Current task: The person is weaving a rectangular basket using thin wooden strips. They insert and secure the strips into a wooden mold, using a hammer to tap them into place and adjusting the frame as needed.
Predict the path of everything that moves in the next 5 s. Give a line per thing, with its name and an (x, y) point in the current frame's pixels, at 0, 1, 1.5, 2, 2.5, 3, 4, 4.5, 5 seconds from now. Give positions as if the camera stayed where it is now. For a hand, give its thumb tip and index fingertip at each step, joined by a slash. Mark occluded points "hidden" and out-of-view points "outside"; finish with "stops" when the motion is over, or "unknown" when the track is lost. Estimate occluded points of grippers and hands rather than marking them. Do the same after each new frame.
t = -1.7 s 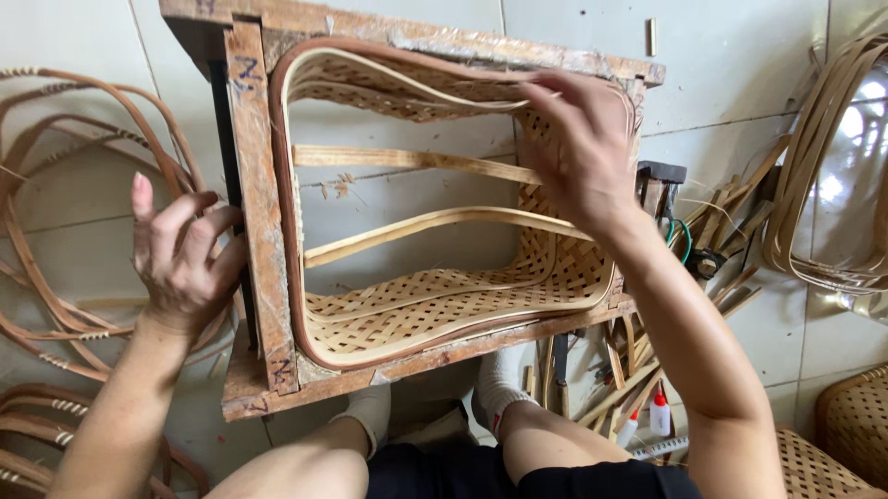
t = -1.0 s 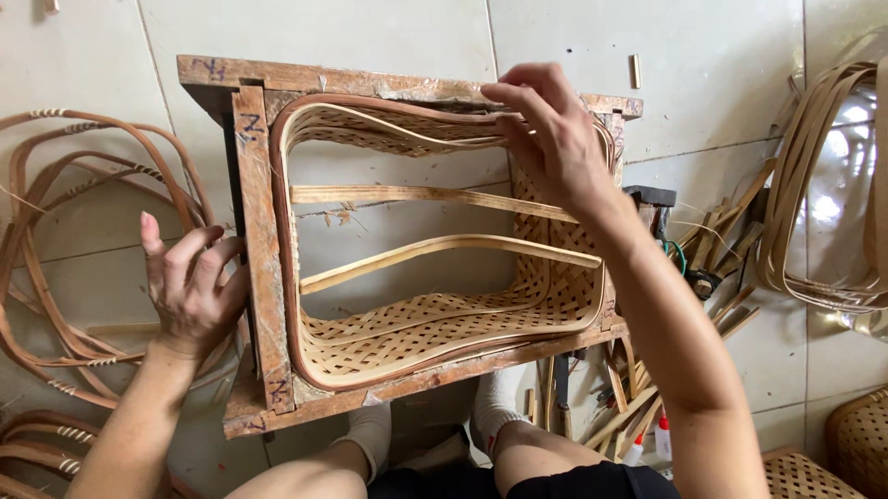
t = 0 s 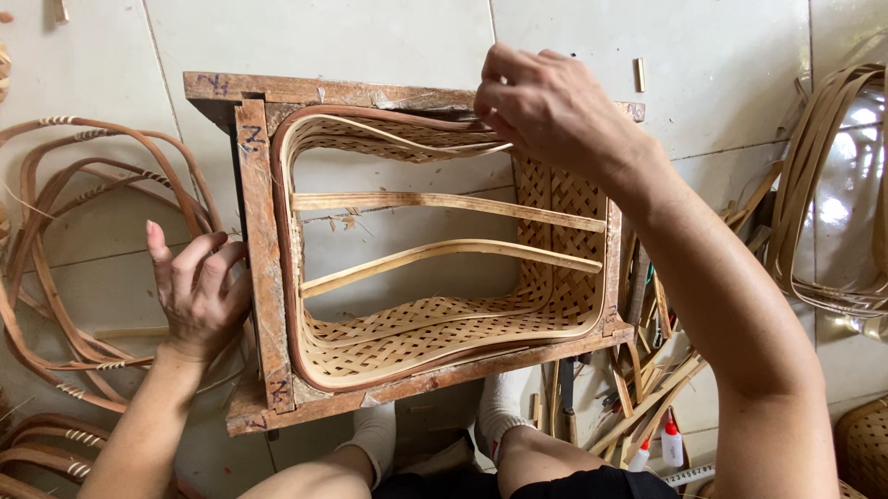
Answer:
wooden mold with woven basket: (430, 247) (429, 229) (422, 275) (422, 275) (422, 275) (422, 275) (422, 275) (409, 285) (401, 279)
hammer with wooden handle: (638, 277) (638, 277) (638, 277) (638, 277) (638, 277) (638, 277) (650, 265) (635, 204) (547, 180)
short flat bamboo strip: (461, 115) (532, 120) (477, 267) (462, 290) (452, 295) (672, 201) hidden hidden hidden
left hand: (242, 253)/(252, 252) (243, 251)/(252, 233) (402, 276)/(400, 241) (415, 286)/(426, 283) (409, 293)/(424, 289) (412, 240)/(418, 224) (406, 165)/(430, 153) stops
right hand: (481, 103)/(490, 105) (609, 113)/(622, 119) (539, 278)/(535, 277) (514, 297)/(515, 278) (497, 311)/(492, 299) (645, 252)/(649, 244) (634, 257)/(655, 253) (623, 203)/(629, 189) (553, 183)/(558, 160)

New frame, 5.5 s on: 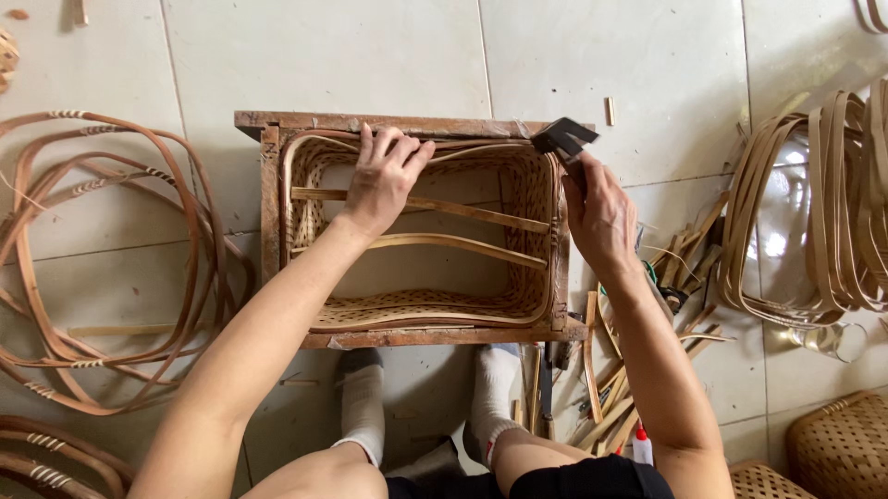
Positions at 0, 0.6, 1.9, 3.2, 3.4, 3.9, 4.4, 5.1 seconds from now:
hammer with wooden handle: (576, 166) (563, 160) (629, 224) (602, 250) stops
long thin bamboo strip: hidden hidden hidden (667, 296) (684, 329) (714, 311) (527, 249) (530, 240)
left hand: (408, 160)/(430, 146) (303, 155)/(250, 121) (471, 155)/(445, 109) (475, 338)/(480, 301) (472, 338)/(479, 301) (469, 343)/(476, 303) (474, 342)/(472, 311) (461, 167)/(463, 141)
right hand: (572, 179)/(581, 165) (559, 176)/(566, 163) (624, 236)/(625, 227) (678, 279)/(681, 276) (674, 324)/(670, 314) (751, 242)/(746, 233) (545, 142)/(533, 146) (519, 149)/(522, 154)

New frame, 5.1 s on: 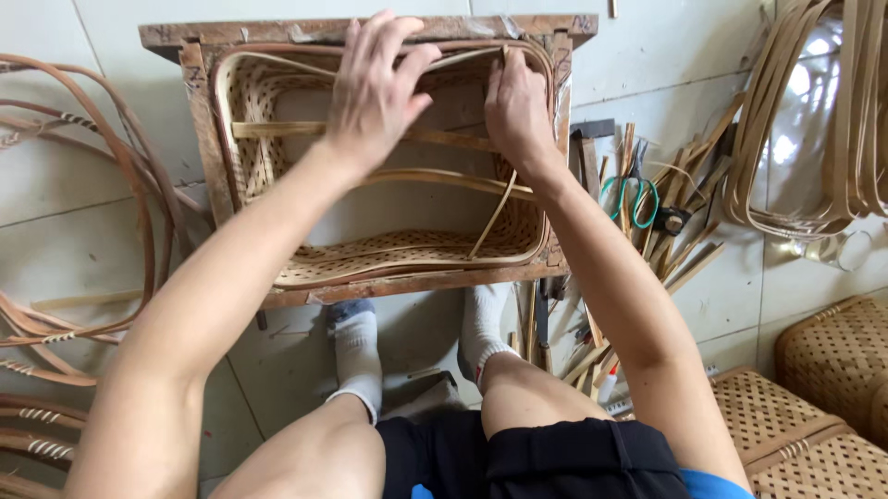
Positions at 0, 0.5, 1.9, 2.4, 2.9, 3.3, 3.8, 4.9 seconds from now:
wooden mold with woven basket: (386, 159) (385, 152) (395, 154) (392, 162) (400, 163) (404, 161) (400, 159) (398, 156)
long thin bamboo strip: (513, 173) (503, 168) (502, 155) stops
long thin bamboo strip: hidden hidden hidden hidden hidden (469, 175) (472, 177) (650, 259)
left hand: (428, 90)/(427, 55) (424, 58)/(413, 40) (427, 291)/(425, 262) (434, 294)/(423, 263) (431, 299)/(418, 265) (431, 295)/(412, 269) (406, 60)/(404, 44) (396, 182)/(398, 176)
right hand: (496, 63)/(501, 70) (471, 61)/(476, 79) (672, 183)/(677, 176) (643, 121)/(656, 106) unknown

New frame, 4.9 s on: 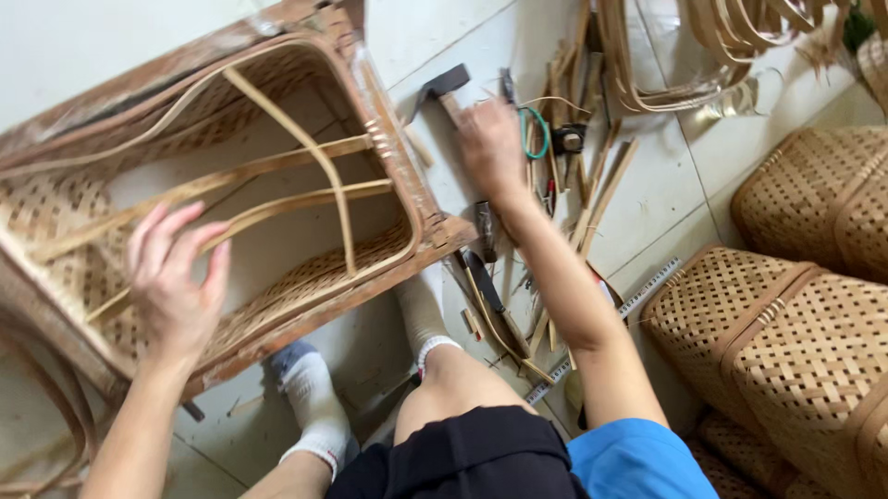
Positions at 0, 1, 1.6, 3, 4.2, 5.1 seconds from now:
wooden mold with woven basket: (215, 201) (215, 201) (232, 219) (218, 227) (195, 233) (206, 227)
short flat bamboo strip: hidden (270, 214) (111, 130) (108, 127) hidden hidden
long thin bamboo strip: (524, 201) (448, 215) hidden hidden hidden (495, 165)
left hand: (225, 242)/(222, 236) (220, 230)/(219, 194) (85, 191)/(41, 148) (44, 177)/(42, 160) (142, 235)/(113, 202) (308, 336)/(272, 304)
right hand: (465, 135)/(467, 121) (335, 215)/(317, 204) (172, 112)/(157, 106) (176, 96)/(174, 93) (351, 34)/(325, 7) (475, 127)/(480, 125)

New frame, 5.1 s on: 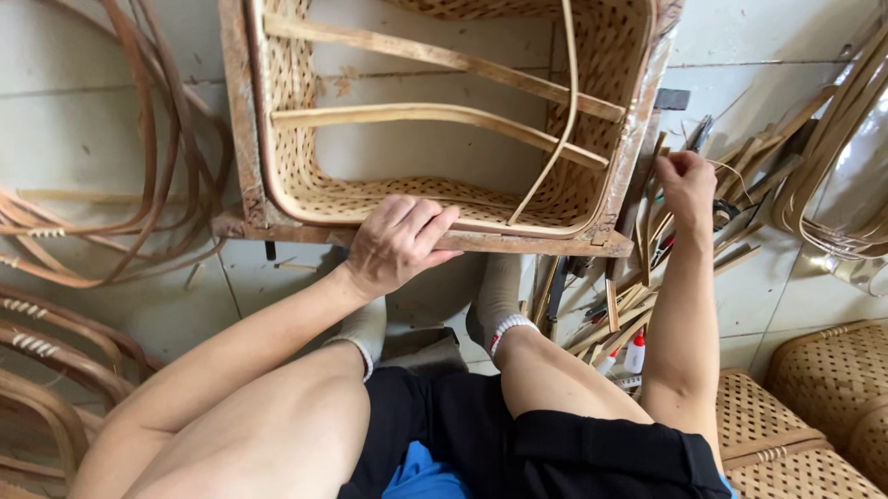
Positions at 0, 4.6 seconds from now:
hammer with wooden handle: (642, 166) (688, 266)
long thin bamboo strip: (652, 201) (521, 104)
right hand: (668, 158)/(671, 158) (655, 246)/(596, 191)

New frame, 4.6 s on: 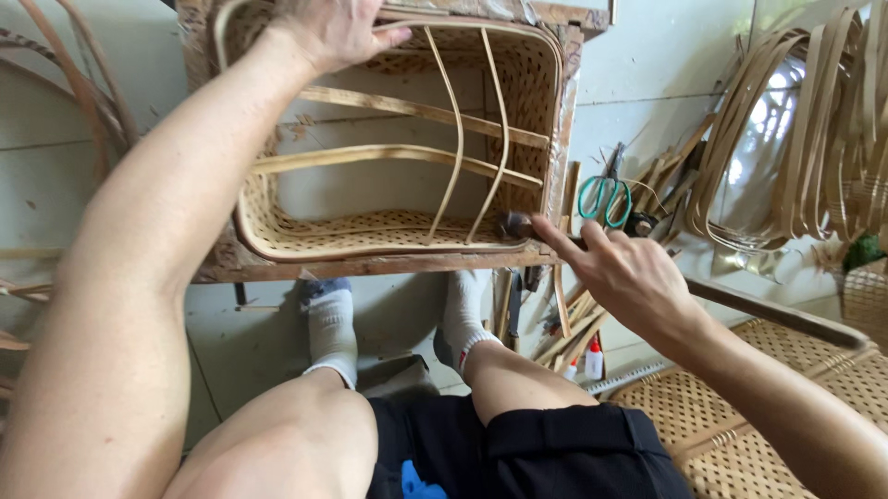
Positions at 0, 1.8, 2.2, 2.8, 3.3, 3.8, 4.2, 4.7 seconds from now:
wooden mold with woven basket: hidden hidden (414, 136) (383, 140) (395, 149) (404, 156) (410, 129) (412, 156)
hammer with wooden handle: (624, 270) (613, 193) (358, 289) (530, 170) (641, 135) (640, 144) stops
right hand: (596, 257)/(540, 214) (593, 212)/(616, 172) (408, 285)/(342, 269) (535, 203)/(537, 172) (618, 152)/(646, 128) (405, 50)/outside (412, 46)/outside (432, 33)/outside

